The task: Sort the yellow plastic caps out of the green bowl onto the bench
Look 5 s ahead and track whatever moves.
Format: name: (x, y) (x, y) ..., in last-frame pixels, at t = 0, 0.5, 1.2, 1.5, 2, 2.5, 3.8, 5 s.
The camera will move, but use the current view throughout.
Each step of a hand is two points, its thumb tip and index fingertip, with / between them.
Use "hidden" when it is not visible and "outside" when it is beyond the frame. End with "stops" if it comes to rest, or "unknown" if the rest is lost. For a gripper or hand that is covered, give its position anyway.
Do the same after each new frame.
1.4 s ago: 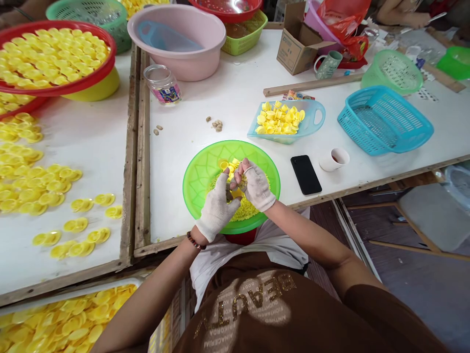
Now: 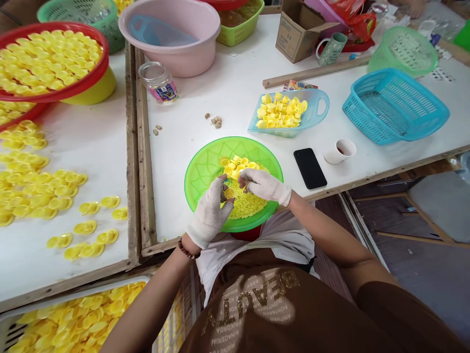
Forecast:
cluster of yellow plastic caps: (88, 229) (88, 229) (96, 225) (84, 229) (58, 248) (5, 271) hidden hidden
left hand: (229, 199)/(229, 177) (228, 200)/(226, 183) (97, 222)/(96, 217) (98, 221)/(92, 211) (104, 219)/(97, 206) (61, 238)/(52, 224) unknown
right hand: (240, 187)/(239, 188) (245, 192)/(239, 189) (239, 199)/(235, 197) (240, 200)/(235, 197) (241, 201)/(238, 197) (243, 199)/(242, 193) (237, 174)/(238, 173) (244, 155)/(246, 168)

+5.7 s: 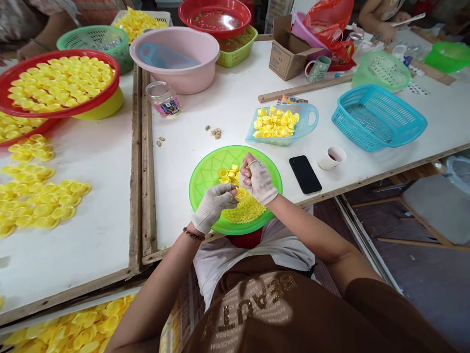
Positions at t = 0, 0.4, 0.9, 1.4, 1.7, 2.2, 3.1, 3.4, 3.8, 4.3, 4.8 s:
yellow plastic cap: (240, 194) (158, 192) (134, 215) (110, 239) stops
yellow plastic cap: hidden hidden hidden hidden hidden hidden (240, 193) (235, 188) (231, 188) (227, 193) (127, 193)
left hand: (240, 192)/(237, 190) (153, 190)/(150, 187) unknown
right hand: (248, 148)/(247, 166) (235, 204)/(238, 206) (217, 217)/(225, 219) (236, 164)/(240, 175) (244, 154)/(245, 169) (247, 149)/(245, 167) (249, 150)/(247, 168) (237, 171)/(246, 179) (244, 181)/(249, 181) (227, 191)/(230, 188) (231, 206)/(227, 208)

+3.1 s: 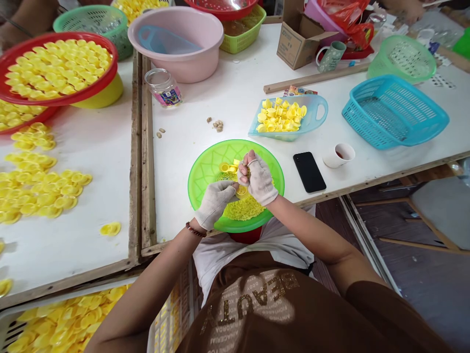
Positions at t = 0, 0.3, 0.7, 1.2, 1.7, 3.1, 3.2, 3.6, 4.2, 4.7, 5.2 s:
yellow plastic cap: (240, 190) (235, 184) (231, 185) (227, 190) (126, 185) (110, 210) stops
yellow plastic cap: hidden hidden hidden hidden hidden (237, 191) (238, 190) (235, 187) (154, 213) (87, 235) (87, 235)
left hand: (242, 186)/(241, 188) (234, 182)/(232, 184) (230, 182)/(228, 185) (219, 184)/(221, 189) (118, 186)/(123, 189) (237, 184)/(232, 188) (238, 184)/(233, 187) (236, 183)/(230, 187) (65, 216)/(66, 223) (166, 190)/(172, 190) (235, 187)/(227, 187)
right hand: (251, 145)/(248, 164) (237, 168)/(247, 176) (244, 177)/(250, 177) (226, 188)/(229, 185) (230, 203)/(227, 205) (248, 144)/(245, 162) (249, 144)/(245, 163) (257, 141)/(253, 160) (224, 215)/(226, 215) (225, 182)/(233, 188) (251, 149)/(250, 163)

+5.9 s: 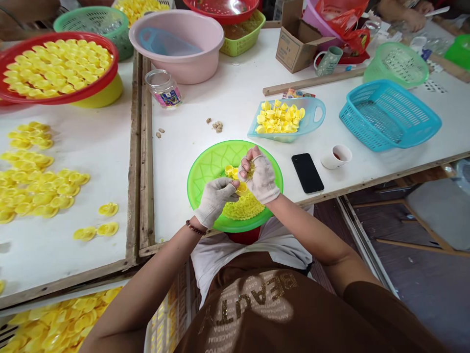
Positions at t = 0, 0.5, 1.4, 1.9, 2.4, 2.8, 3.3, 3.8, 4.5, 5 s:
yellow plastic cap: (241, 188) (240, 189) (234, 184) (233, 188) (231, 185) (225, 193) (101, 192) (93, 203) (84, 218) (84, 218)
yellow plastic cap: hidden hidden hidden hidden hidden hidden hidden hidden (228, 176) (240, 190)
left hand: (242, 182)/(237, 188) (243, 181)/(238, 188) (233, 180)/(230, 188) (233, 181)/(229, 190) (229, 180)/(226, 185) (223, 185)/(220, 197) (97, 191)/(104, 194) (88, 187)/(94, 187) (227, 175)/(222, 176) (241, 185)/(236, 188)
right hand: (258, 140)/(251, 158) (257, 142)/(252, 161) (236, 179)/(237, 179) (236, 183)/(238, 183) (241, 179)/(240, 180) (226, 193)/(228, 188) (236, 197)/(235, 200) (220, 214)/(222, 209) (245, 157)/(246, 169) (253, 145)/(247, 165)

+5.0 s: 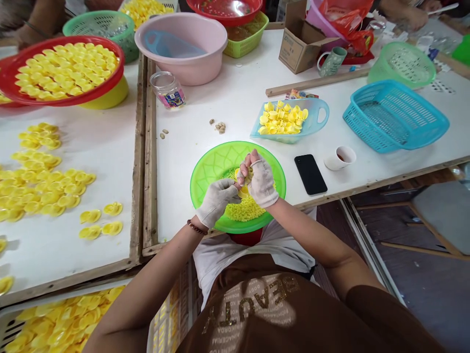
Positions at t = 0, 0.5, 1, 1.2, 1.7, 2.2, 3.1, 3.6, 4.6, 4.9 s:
yellow plastic cap: (242, 191) (239, 186) (101, 230) (100, 252) (107, 251) stops
yellow plastic cap: hidden hidden hidden hidden hidden (239, 179) (236, 192) (239, 189) hidden hidden
left hand: (243, 187)/(239, 189) (237, 184)/(233, 185) (96, 226)/(100, 229) (92, 250)/(96, 252) (189, 184)/(193, 184) (240, 177)/(232, 178) (239, 184)/(231, 189) (241, 184)/(234, 190) unknown
right hand: (256, 146)/(250, 167) (260, 145)/(257, 165) (231, 214)/(230, 211) (227, 216)/(233, 218) (250, 159)/(254, 167) (260, 147)/(258, 161) (261, 146)/(255, 162) (259, 150)/(254, 165) (227, 216)/(229, 213) (218, 197)/(231, 202)

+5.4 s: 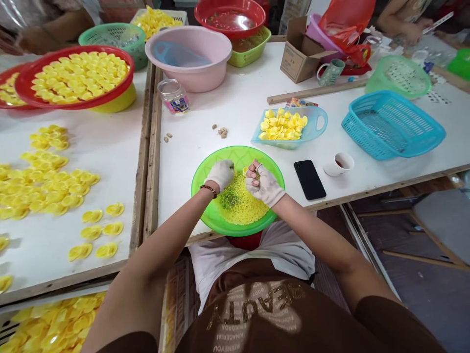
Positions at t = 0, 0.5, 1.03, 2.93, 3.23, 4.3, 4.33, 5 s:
yellow plastic cap: (234, 172) (243, 189) (244, 192) hidden (65, 245) stops
yellow plastic cap: hidden hidden hidden hidden (237, 172) (241, 188) (241, 189) (160, 182)
left hand: (235, 172)/(234, 170) (239, 190)/(241, 183) (240, 193)/(242, 187) (109, 187)/(109, 188) (239, 169)/(237, 170) (243, 185)/(239, 187) (243, 185)/(239, 188) (152, 180)/(156, 181)
right hand: (252, 156)/(254, 169) (259, 143)/(251, 163) (259, 144)/(253, 164) (235, 177)/(238, 187) (254, 157)/(256, 168) (259, 147)/(254, 162) (258, 148)/(253, 163) (235, 193)/(239, 197)

